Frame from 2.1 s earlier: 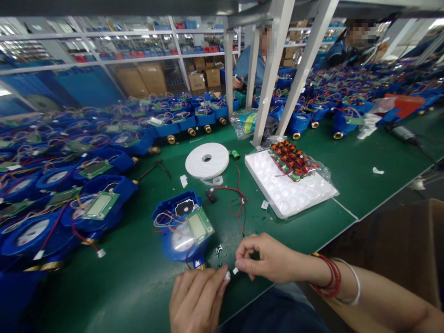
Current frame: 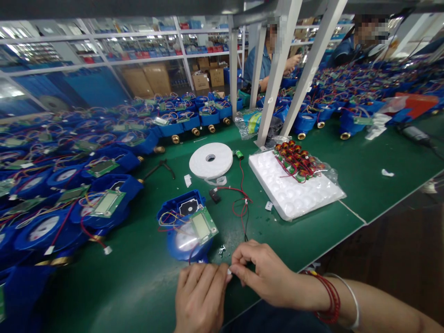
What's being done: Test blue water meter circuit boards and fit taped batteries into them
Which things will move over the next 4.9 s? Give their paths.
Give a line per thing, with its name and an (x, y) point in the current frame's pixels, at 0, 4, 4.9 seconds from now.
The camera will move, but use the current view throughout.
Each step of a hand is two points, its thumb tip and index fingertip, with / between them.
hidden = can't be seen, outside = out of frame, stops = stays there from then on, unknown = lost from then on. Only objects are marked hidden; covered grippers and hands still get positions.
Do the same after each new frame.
red and black test cable with white connector: (245, 214) (236, 203) (236, 203)

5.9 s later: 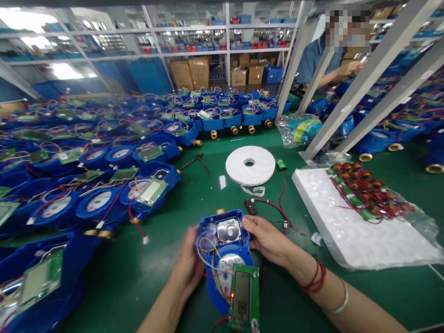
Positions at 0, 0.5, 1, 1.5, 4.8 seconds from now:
blue water meter with circuit board: (226, 259) (225, 257) (224, 257) (224, 256) (225, 247)
right hand: (240, 219)/(237, 228) (242, 224)/(236, 230) (242, 228)/(238, 233) stops

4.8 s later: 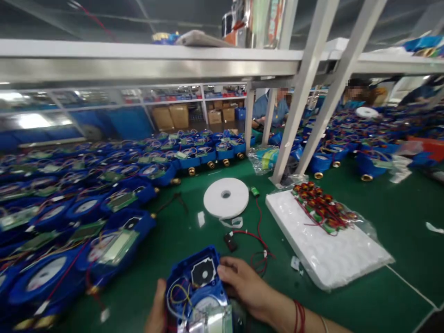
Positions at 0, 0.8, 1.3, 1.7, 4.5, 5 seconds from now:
blue water meter with circuit board: (200, 298) (197, 303) (195, 305) (196, 308) (227, 281) (227, 281)
right hand: (217, 271)/(214, 271) (216, 270)/(212, 270) (216, 269)/(210, 270) (215, 269)/(210, 271) (249, 290)/(239, 294) (250, 252)/(242, 250)

